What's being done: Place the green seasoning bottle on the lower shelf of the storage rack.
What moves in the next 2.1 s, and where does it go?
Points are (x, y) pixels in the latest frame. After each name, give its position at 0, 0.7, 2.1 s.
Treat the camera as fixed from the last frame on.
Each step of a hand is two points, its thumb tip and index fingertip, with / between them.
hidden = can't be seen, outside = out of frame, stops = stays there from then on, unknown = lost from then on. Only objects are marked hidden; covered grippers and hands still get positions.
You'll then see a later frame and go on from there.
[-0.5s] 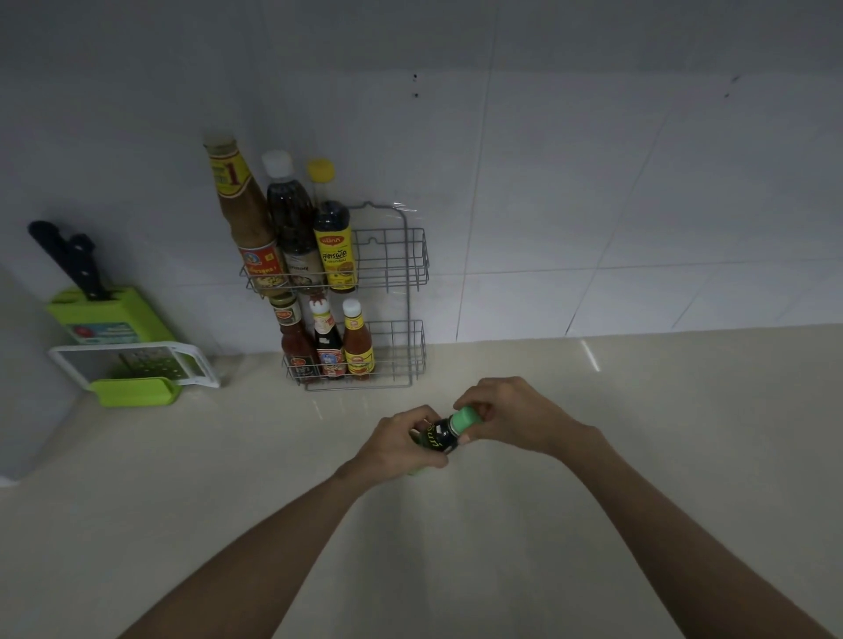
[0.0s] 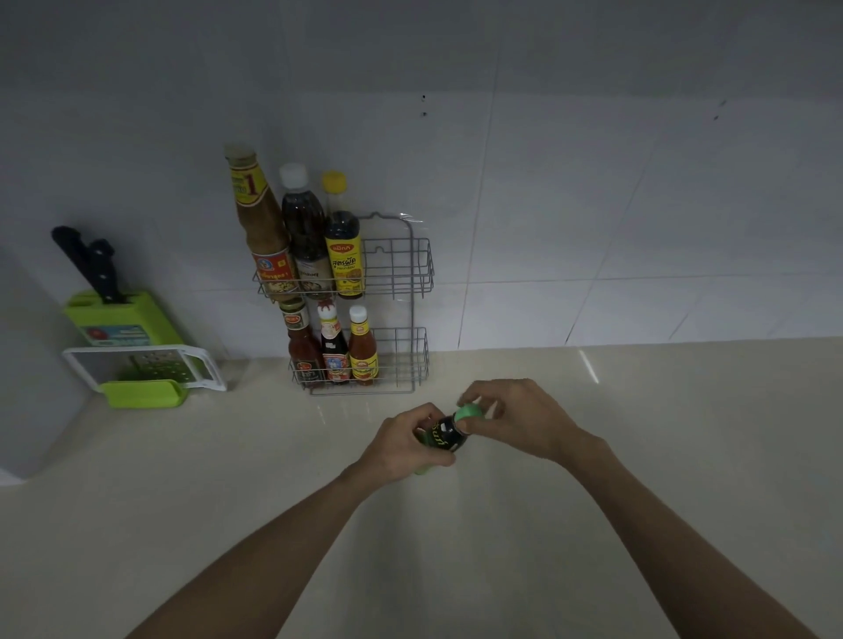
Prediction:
small green-capped seasoning bottle: (447, 432) (426, 420) (386, 355)
left hand: (455, 463)/(452, 434) (439, 458)/(421, 419) (367, 372)/(357, 340)
right hand: (456, 419)/(463, 407) (437, 393)/(436, 391) (388, 355)/(392, 342)

